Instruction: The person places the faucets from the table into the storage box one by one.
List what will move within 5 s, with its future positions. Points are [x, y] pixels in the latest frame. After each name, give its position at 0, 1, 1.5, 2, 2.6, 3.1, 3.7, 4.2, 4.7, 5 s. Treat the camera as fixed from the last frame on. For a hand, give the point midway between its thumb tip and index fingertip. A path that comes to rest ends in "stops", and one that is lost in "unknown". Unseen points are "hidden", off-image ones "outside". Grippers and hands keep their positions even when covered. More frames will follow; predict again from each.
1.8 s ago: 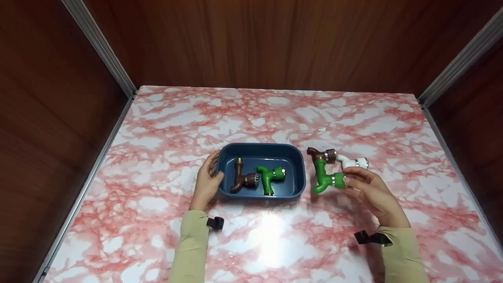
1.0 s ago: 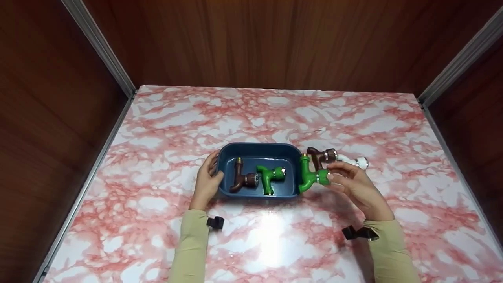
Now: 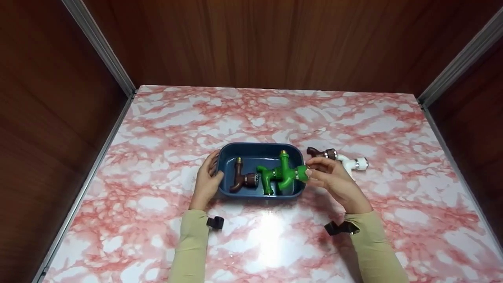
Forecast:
green faucet: [288, 171] [267, 170] [260, 170] [254, 171] [246, 171] [244, 170] [244, 168] stops
right hand: [310, 165] [288, 163] [279, 163] [273, 163] [265, 164] [263, 163] [262, 160] stops

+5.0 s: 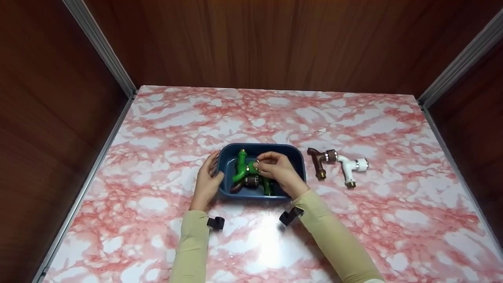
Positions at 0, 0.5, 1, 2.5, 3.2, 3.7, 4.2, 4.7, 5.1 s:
right hand: [260, 160] [260, 162] [261, 161] [275, 153] [288, 150] [298, 148] [309, 146] [319, 147] [327, 149]

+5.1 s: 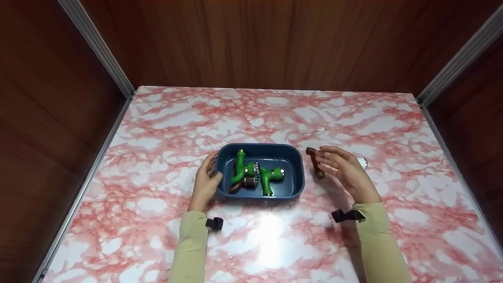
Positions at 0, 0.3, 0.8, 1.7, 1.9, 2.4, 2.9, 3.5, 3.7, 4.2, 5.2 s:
right hand: [326, 149] [333, 150] [344, 150] [362, 151] [365, 152] [373, 153] [378, 149] [379, 150] [378, 151] [375, 152] [369, 156]

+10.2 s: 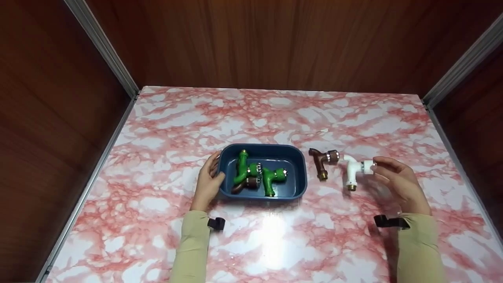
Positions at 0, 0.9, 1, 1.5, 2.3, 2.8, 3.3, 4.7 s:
white faucet: [354, 167] [342, 164] [340, 163] [334, 160] [324, 159] [316, 160] [306, 160] [283, 166]
right hand: [376, 162] [365, 157] [364, 156] [357, 152] [348, 152] [339, 153] [329, 153] [302, 159]

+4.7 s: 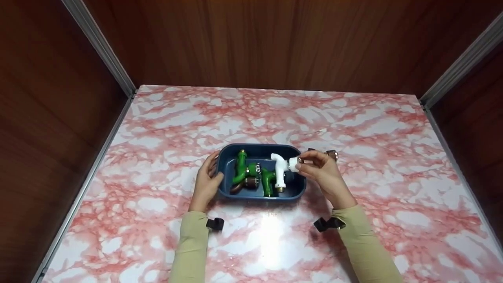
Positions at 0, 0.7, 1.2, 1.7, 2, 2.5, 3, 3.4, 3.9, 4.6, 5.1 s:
white faucet: [282, 166] [277, 168] [275, 168] [274, 168] [273, 168] [273, 169] [272, 169] [271, 169] [266, 163] stops
right hand: [302, 159] [296, 162] [293, 162] [291, 163] [290, 163] [289, 163] [291, 163] [292, 164] stops

